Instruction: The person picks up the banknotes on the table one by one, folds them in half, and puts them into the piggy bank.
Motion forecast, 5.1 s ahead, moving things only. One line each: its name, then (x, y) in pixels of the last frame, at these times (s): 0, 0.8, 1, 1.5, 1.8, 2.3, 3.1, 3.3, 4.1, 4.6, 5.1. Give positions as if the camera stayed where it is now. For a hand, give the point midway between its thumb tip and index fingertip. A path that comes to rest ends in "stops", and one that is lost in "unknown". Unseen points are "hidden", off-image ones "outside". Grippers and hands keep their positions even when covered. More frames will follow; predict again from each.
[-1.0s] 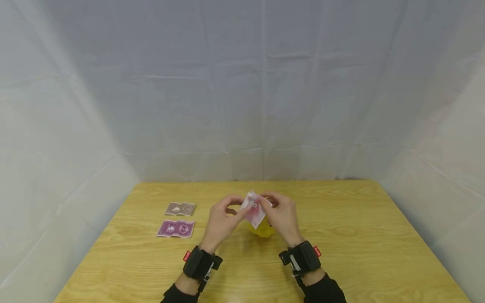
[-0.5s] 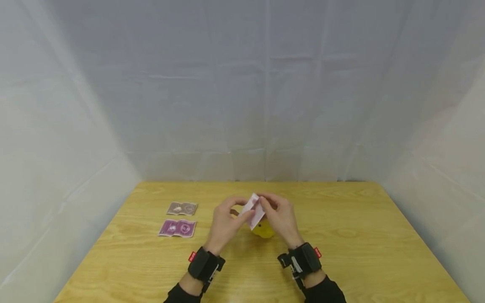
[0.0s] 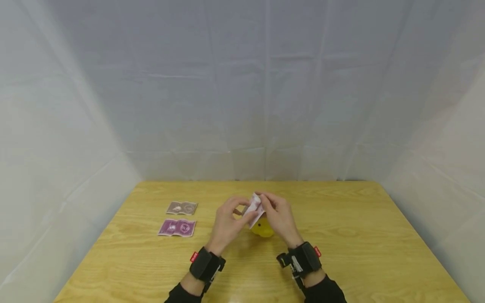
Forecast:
pink banknote: (255, 210) (256, 200) (256, 203) (256, 205) (255, 206) (253, 205) (258, 199) (257, 198) (256, 200) (255, 203) (256, 205)
left hand: (248, 208) (251, 206) (254, 208) (240, 197) (241, 198) (238, 200) (251, 204) stops

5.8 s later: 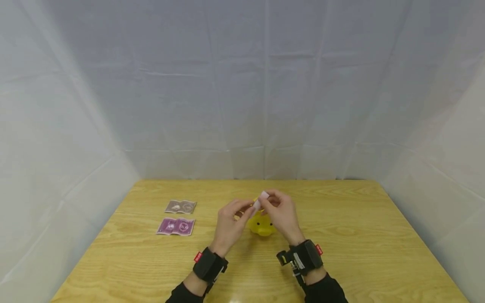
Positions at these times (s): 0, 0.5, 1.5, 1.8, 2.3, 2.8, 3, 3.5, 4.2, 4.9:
pink banknote: (260, 200) (265, 196) (270, 188) (270, 187) (273, 187) (272, 190) (270, 191) (268, 192) stops
left hand: (249, 204) (253, 207) (259, 195) (259, 197) (259, 198) (258, 202) stops
right hand: (253, 194) (257, 191) (258, 189) (258, 189) (261, 188) (261, 189) (261, 190) (260, 188) (258, 191) (257, 193)

